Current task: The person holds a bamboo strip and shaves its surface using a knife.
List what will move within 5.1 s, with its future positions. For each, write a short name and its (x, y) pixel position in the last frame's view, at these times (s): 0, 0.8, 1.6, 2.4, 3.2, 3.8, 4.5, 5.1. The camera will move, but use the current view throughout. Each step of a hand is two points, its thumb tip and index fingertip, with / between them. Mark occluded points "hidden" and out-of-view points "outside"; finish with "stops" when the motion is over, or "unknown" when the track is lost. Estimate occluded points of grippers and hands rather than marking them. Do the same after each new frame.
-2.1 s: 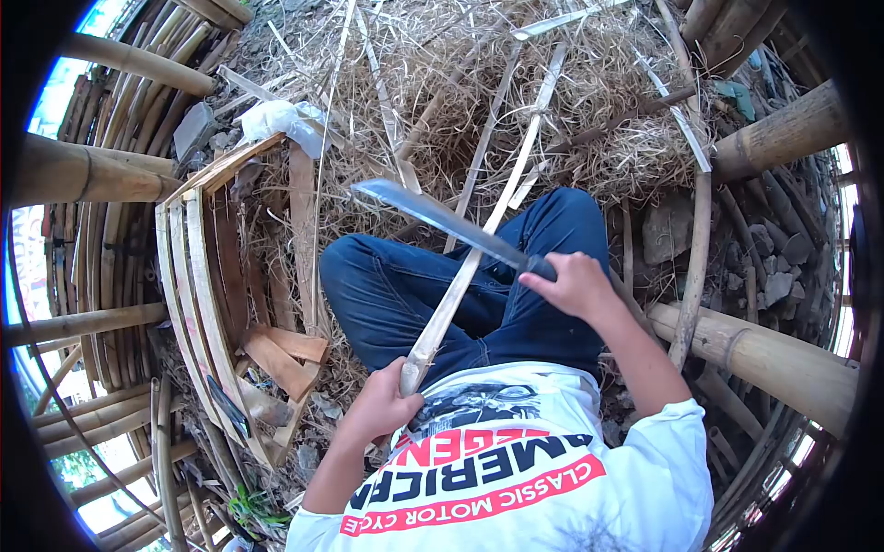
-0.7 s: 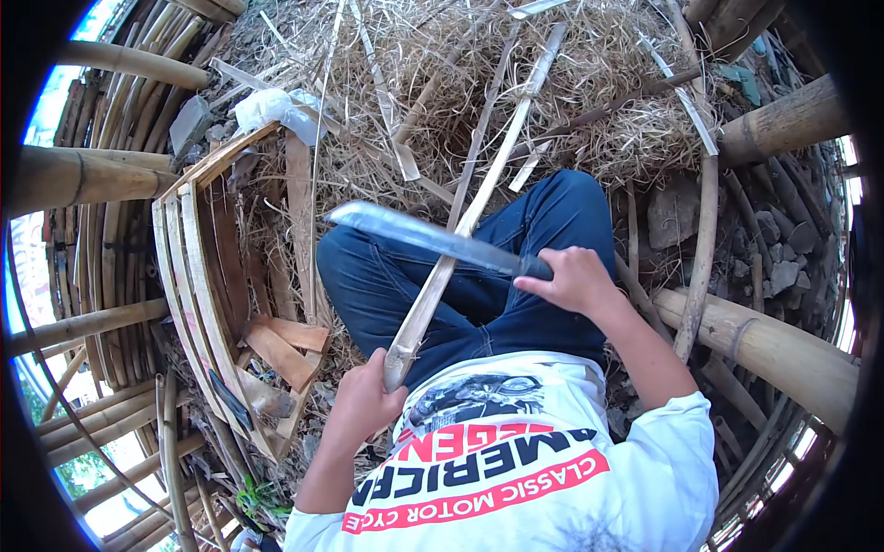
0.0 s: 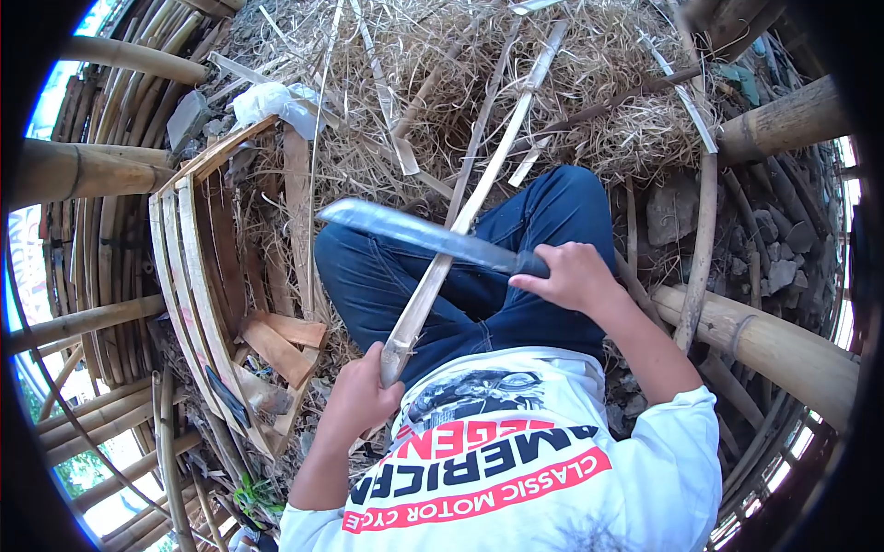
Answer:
machete knife with dark handle: (435, 239) (424, 250) (490, 160) (524, 126) (367, 317) (372, 337) (385, 307) (438, 207)
long bamboo strip: (467, 217) (468, 217) (477, 217) (472, 221) (468, 235) (470, 252) stops
left hand: (398, 385)/(381, 366) (398, 387)/(384, 367) (397, 400)/(394, 372) (386, 409)/(384, 379) (402, 385)/(411, 389) (415, 396)/(420, 392) (415, 407)/(415, 398) (410, 414)/(411, 402)
right hand: (513, 281)/(547, 268) (499, 285)/(534, 269) (545, 208)/(572, 209) (569, 175)/(593, 181) (456, 363)/(484, 339) (451, 380)/(487, 355) (467, 353)/(505, 333) (504, 261)/(540, 258)

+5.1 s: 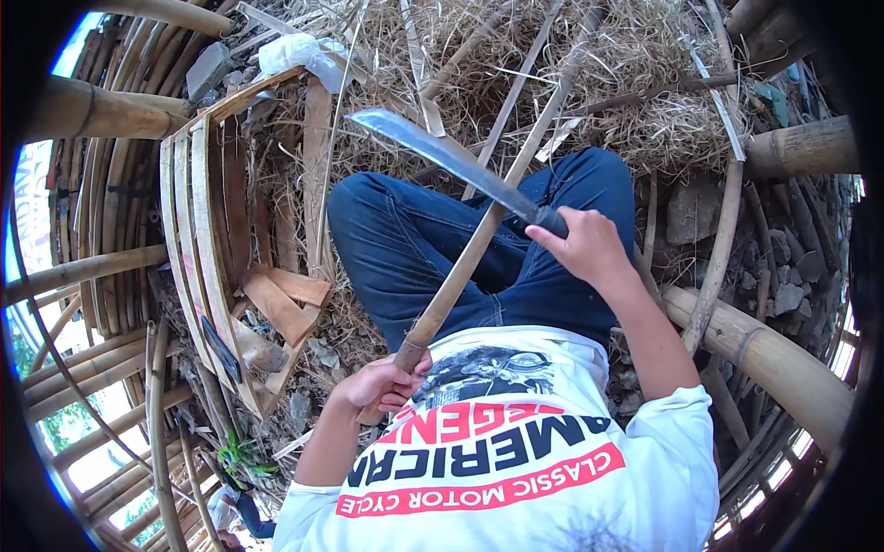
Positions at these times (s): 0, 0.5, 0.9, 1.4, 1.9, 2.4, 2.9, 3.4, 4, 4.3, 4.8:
machete knife with dark handle: (466, 168) (495, 134) (512, 111) (391, 289) (385, 300) (400, 276) (423, 235) (419, 238) (440, 204) (448, 202) (450, 197)
right hand: (528, 232)/(563, 234) (547, 190)/(578, 198) (565, 190)/(574, 196) (468, 345)/(506, 329) (460, 353)/(501, 337) (478, 330)/(518, 315) (500, 292)/(539, 286) (499, 289)/(538, 279) (517, 261)/(554, 253) (521, 255)/(558, 248) (524, 248)/(562, 242)

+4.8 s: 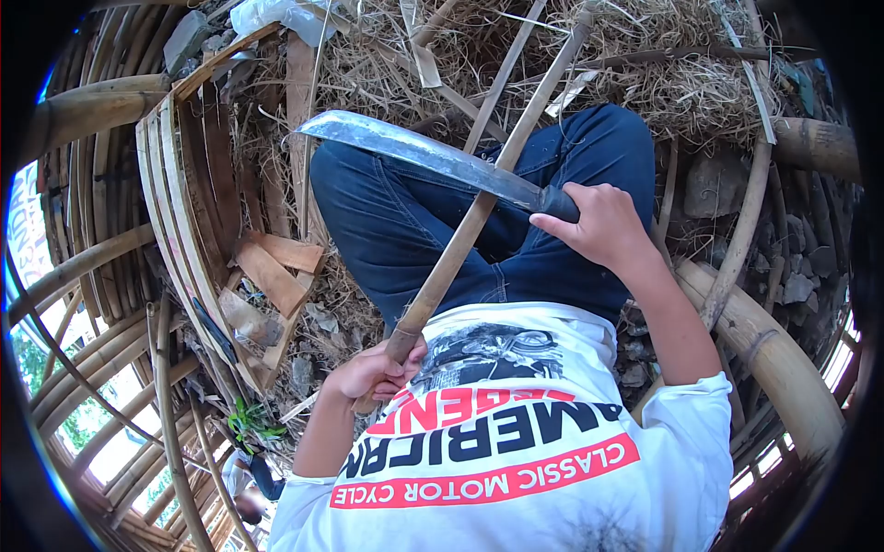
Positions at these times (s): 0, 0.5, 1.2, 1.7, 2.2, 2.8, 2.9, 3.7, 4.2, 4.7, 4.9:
machete knife with dark handle: (445, 160) (475, 123) (402, 224) (447, 155) (535, 68) (375, 296) (376, 305) (509, 148) (392, 294) (411, 259) (435, 230)
long bamboo strip: (496, 181) (495, 182) (500, 185) (498, 182) (502, 182) (508, 201) (507, 194) (501, 195) (508, 195) (501, 205) (503, 200)
left hand: (399, 373)/(408, 356) (396, 379)/(406, 362) (402, 373)/(413, 361) (409, 374)/(416, 363) (402, 367)/(410, 361) (427, 352)/(430, 338) (421, 347)/(426, 334) (423, 354)/(420, 364) (426, 352)/(437, 352) (427, 355)/(435, 355) (429, 353)/(425, 360)
right hand: (531, 222)/(574, 214) (552, 190)/(588, 193) (493, 292)/(533, 281) (531, 219)/(569, 214) (588, 151)/(600, 160) (474, 356)/(513, 322) (474, 362)/(514, 327) (573, 230)/(607, 237) (480, 350)/(524, 321) (503, 324)/(548, 300) (527, 293)/(571, 280)

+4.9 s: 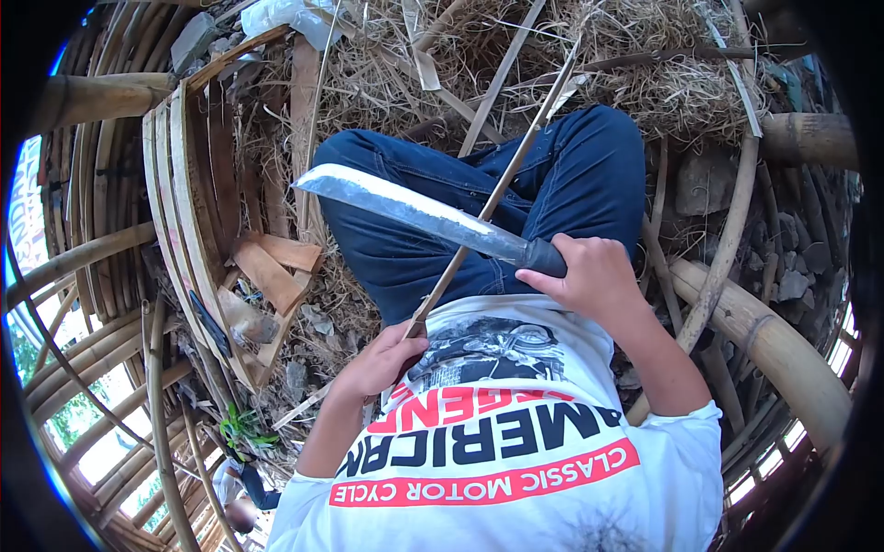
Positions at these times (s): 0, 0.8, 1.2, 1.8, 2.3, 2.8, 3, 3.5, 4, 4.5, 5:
machete knife with dark handle: (434, 217) (459, 165) (459, 170) (456, 174) (489, 128) (522, 93) (528, 87) (476, 141) (403, 249) (423, 216) (442, 184)
right hand: (524, 276)/(566, 266) (540, 233)/(582, 228) (542, 233)/(584, 225) (544, 236)/(584, 224) (556, 203)/(594, 205) (576, 163)/(603, 176) (580, 158)/(605, 171) (549, 217)/(586, 221) (496, 300)/(539, 280) (508, 281)/(549, 269) (523, 254)/(561, 250)

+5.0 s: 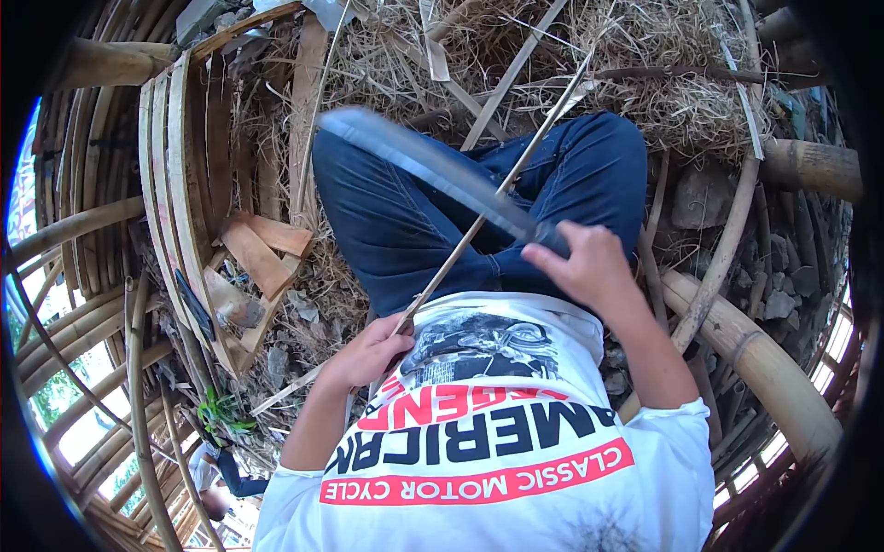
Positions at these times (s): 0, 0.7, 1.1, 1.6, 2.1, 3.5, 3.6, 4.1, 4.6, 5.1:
machete knife with dark handle: (449, 175) (394, 254) (460, 156) (464, 140) (479, 128) (399, 261) (407, 259) (436, 199) (476, 157) (450, 179)
left hand: (416, 339)/(417, 339) (416, 333)/(418, 332) (419, 335)/(422, 330) (408, 345)/(407, 346) (404, 347)/(404, 345) (427, 325)/(404, 306) (432, 327)/(408, 312) (431, 322)/(405, 318) stops
right hand: (526, 253)/(562, 252) (491, 312)/(524, 297) (529, 242)/(565, 245) (530, 219)/(568, 219) (541, 208)/(575, 214) (485, 327)/(526, 307) (494, 321)/(534, 302) (516, 279)/(551, 277) (539, 239)/(572, 245) (528, 258)/(565, 258)

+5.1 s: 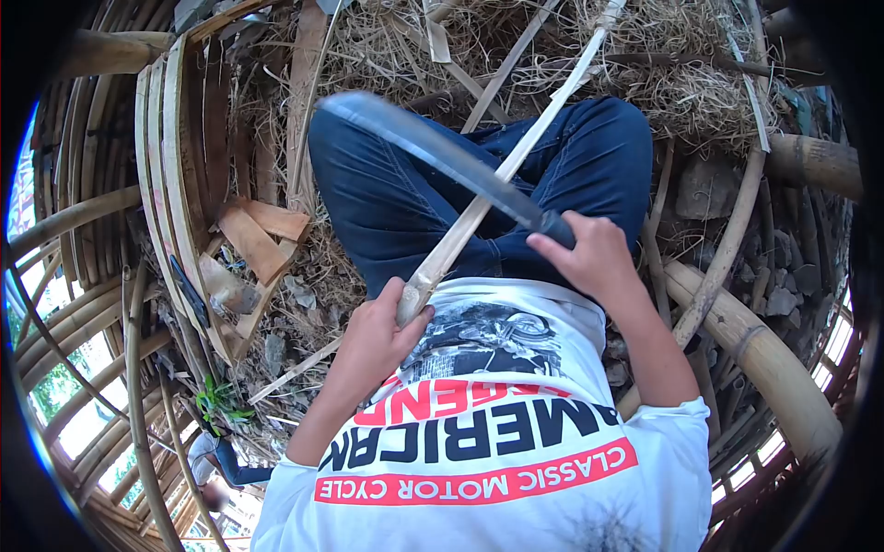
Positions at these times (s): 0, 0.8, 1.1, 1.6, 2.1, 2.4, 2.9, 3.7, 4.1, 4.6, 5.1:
machete knife with dark handle: (449, 159) (406, 208) (483, 121) (457, 149) (421, 198) (460, 142) (463, 129) (421, 189) (429, 192) (445, 195) (422, 228)
left hand: (431, 311)/(403, 309) (424, 301)/(399, 299) (429, 306)/(403, 301) (429, 305)/(403, 299) (425, 306)/(405, 296) (423, 311)/(410, 299) (432, 323)/(430, 314) (428, 322)/(421, 313) stops
right hand: (530, 241)/(568, 243) (498, 273)/(541, 261) (542, 200)/(575, 212) (529, 223)/(564, 227) (506, 268)/(544, 260) (529, 225)/(562, 231) (535, 216)/(573, 220) (512, 268)/(555, 260) (529, 253)/(569, 245) (535, 270)/(578, 262) (517, 292)/(560, 276)

